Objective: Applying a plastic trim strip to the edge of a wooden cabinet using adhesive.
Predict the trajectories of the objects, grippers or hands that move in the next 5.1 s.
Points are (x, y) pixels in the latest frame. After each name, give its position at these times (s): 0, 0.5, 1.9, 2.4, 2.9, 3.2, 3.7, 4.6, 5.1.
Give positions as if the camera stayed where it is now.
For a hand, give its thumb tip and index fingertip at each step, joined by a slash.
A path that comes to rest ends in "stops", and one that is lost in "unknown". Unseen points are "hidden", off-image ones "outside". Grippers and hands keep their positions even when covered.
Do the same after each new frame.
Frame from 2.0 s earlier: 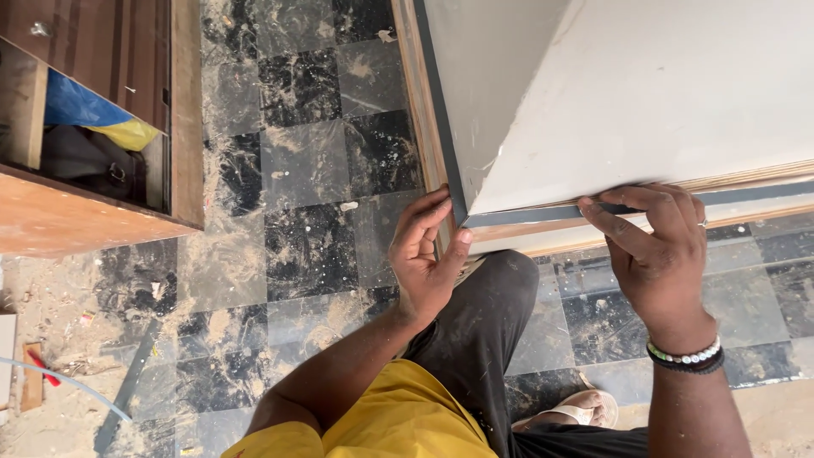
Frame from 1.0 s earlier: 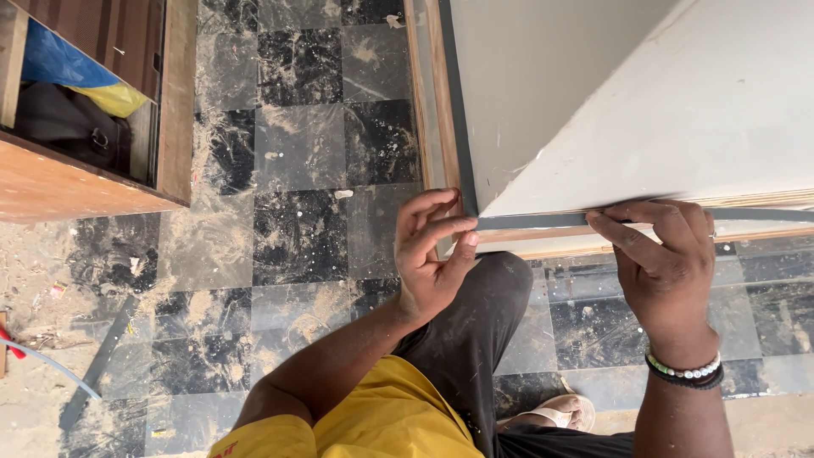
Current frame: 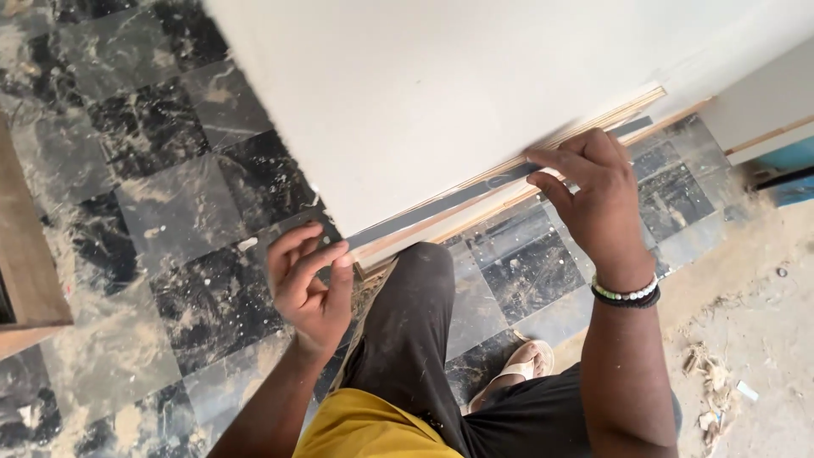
grey plastic trim strip: (499, 181) (506, 160) (482, 169) (455, 178) (477, 183) (542, 167) (546, 201) (551, 194) (549, 190)
left hand: (349, 254)/(345, 244) (345, 254)/(343, 244) (306, 257)/(302, 247) unknown
right hand: (525, 184)/(528, 156) (537, 153)/(544, 144) (635, 108)/(647, 96) (646, 96)/(641, 101) (626, 100)/(618, 102) (706, 117)/(720, 96) (446, 264)/(448, 253) (445, 265)/(434, 252) (437, 264)/(430, 255)

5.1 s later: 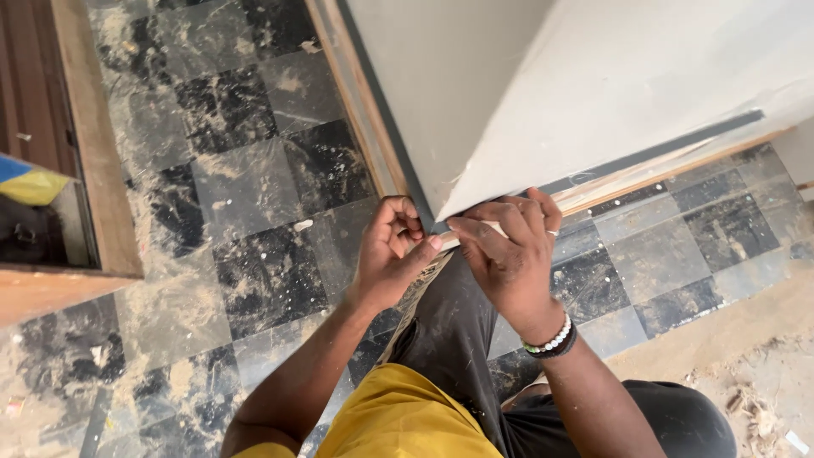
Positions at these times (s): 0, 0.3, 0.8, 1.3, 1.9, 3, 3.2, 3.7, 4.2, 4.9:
left hand: (436, 242)/(422, 212) (423, 225)/(425, 223) (432, 225)/(429, 220) (430, 223)/(427, 219) (428, 223)/(424, 221) (449, 245)/(436, 223) (450, 255)/(433, 226) (445, 239)/(430, 229) (436, 240)/(423, 231) (424, 236)/(415, 225)
right hand: (458, 234)/(453, 222) (463, 235)/(456, 225) (464, 241)/(447, 234) (459, 242)/(445, 234) (456, 239)/(443, 232) (471, 237)/(471, 226) (474, 238)/(467, 226) (566, 189)/(567, 183) (615, 172)/(619, 167) (731, 143)/(740, 140)

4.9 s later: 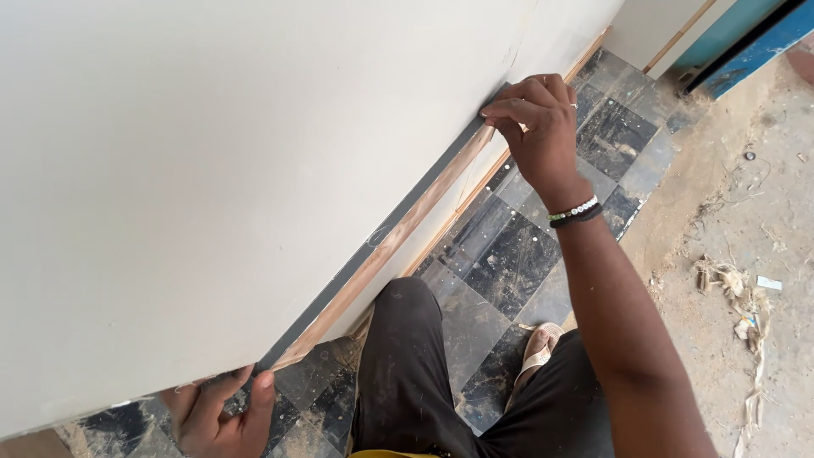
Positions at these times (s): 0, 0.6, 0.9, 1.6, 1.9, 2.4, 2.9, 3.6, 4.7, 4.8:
grey plastic trim strip: (382, 232) (404, 206) (397, 221) (367, 264) (366, 265) (361, 266) (361, 258) (343, 248) (354, 261) (357, 260)
left hand: (266, 376)/(252, 370) (293, 356)/(245, 343) (299, 353)/(259, 341) (315, 359)/(275, 348) (312, 356)/(273, 345) (307, 360)/(218, 328) (245, 397)/(167, 340) (99, 140)/(79, 128) (297, 361)/(263, 348) (298, 361)/(269, 351)
right hand: (486, 115)/(488, 111) (534, 82)/(532, 78) (488, 142)/(482, 128) (348, 325)/(333, 317) (338, 327)/(323, 329) (331, 336)/(315, 332) (333, 337)/(312, 317) (326, 348)/(306, 306) (328, 316)/(315, 316) (328, 318)/(315, 320)

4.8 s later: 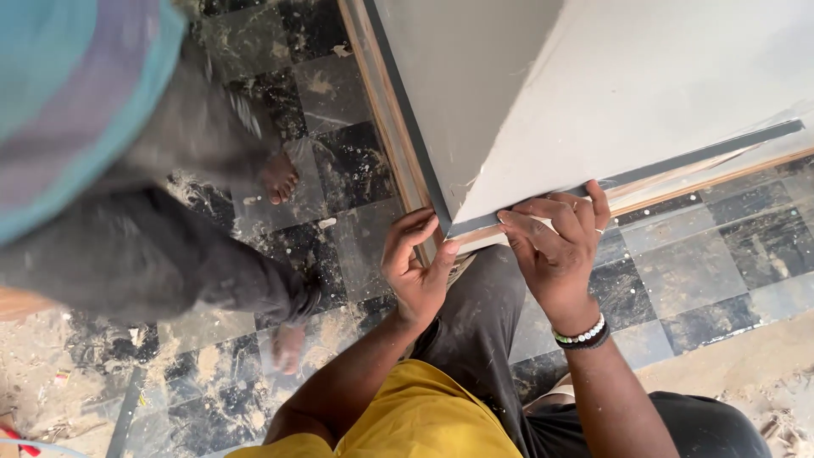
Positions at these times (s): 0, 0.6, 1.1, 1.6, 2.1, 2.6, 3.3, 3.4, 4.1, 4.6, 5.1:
grey plastic trim strip: (617, 181) (624, 178) (621, 182) (608, 187) (604, 186) (608, 186) (608, 186) (604, 201) (638, 219) (626, 221) (608, 210)
left hand: (454, 242)/(435, 221) (453, 240)/(442, 224) (454, 242)/(443, 227) (452, 241)/(441, 224) (459, 246)/(433, 218) (515, 364)/(514, 334) (551, 273)/(542, 223) (542, 273)/(534, 224) (459, 261)/(432, 242) (473, 268)/(443, 237) (461, 264)/(425, 241)
right hand: (500, 225)/(500, 218) (502, 223)/(505, 217) (500, 227)/(504, 223) (494, 233)/(500, 218) (493, 240)/(507, 214) (521, 300)/(559, 246) (714, 158)/(773, 142) (741, 152)/(759, 137) (804, 173)/(806, 164) (806, 172)/(806, 165) (795, 142)/(790, 137)

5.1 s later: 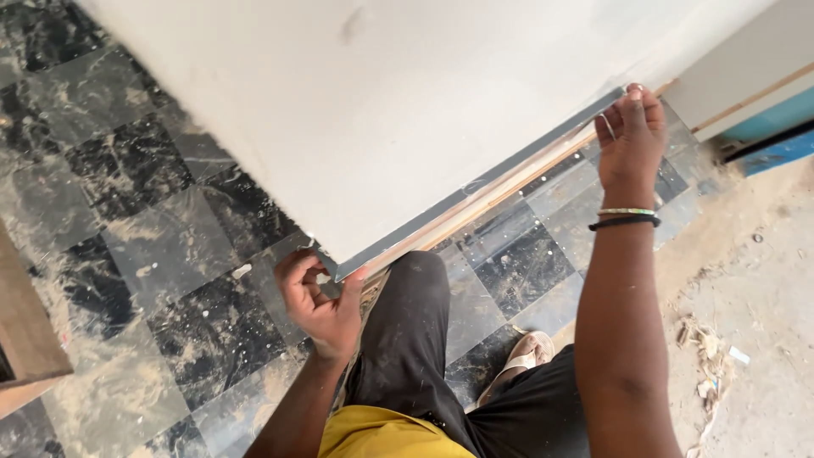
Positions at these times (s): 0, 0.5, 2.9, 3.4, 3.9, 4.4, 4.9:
grey plastic trim strip: (473, 187) (469, 189) (542, 150) (542, 150) hidden hidden hidden
left hand: (362, 269)/(318, 255) (360, 269)/(314, 254) (544, 338)/(532, 337) outside/(110, 423) unknown
right hand: (635, 92)/(632, 89) (619, 95)/(625, 96) (612, 320)/(592, 306) unknown

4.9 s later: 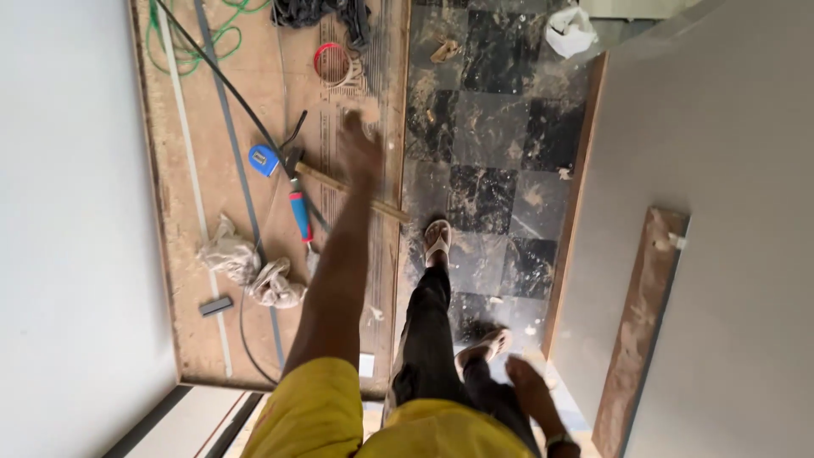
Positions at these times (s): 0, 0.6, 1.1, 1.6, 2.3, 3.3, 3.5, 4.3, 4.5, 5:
red tape roll: (333, 64) (420, 246) (376, 322) (259, 285) hidden hidden hidden hidden hidden hidden
left hand: (385, 128)/(360, 105) (417, 244)/(419, 229) (376, 323)/(379, 318) (313, 303)/(314, 295) (357, 329)/(359, 319) (287, 66)/(249, 11) (273, 44)/(247, 11) (298, 16)/(274, 25) (304, 28)/(277, 29) (285, 30)/(256, 15)
right hand: (508, 368)/(508, 357) (537, 394)/(536, 381) (509, 417)/(507, 399) (478, 358)/(474, 342) (488, 359)/(490, 343) (327, 61)/outside (320, 26)/outside (330, 22)/outside (331, 29)/outside (314, 4)/outside

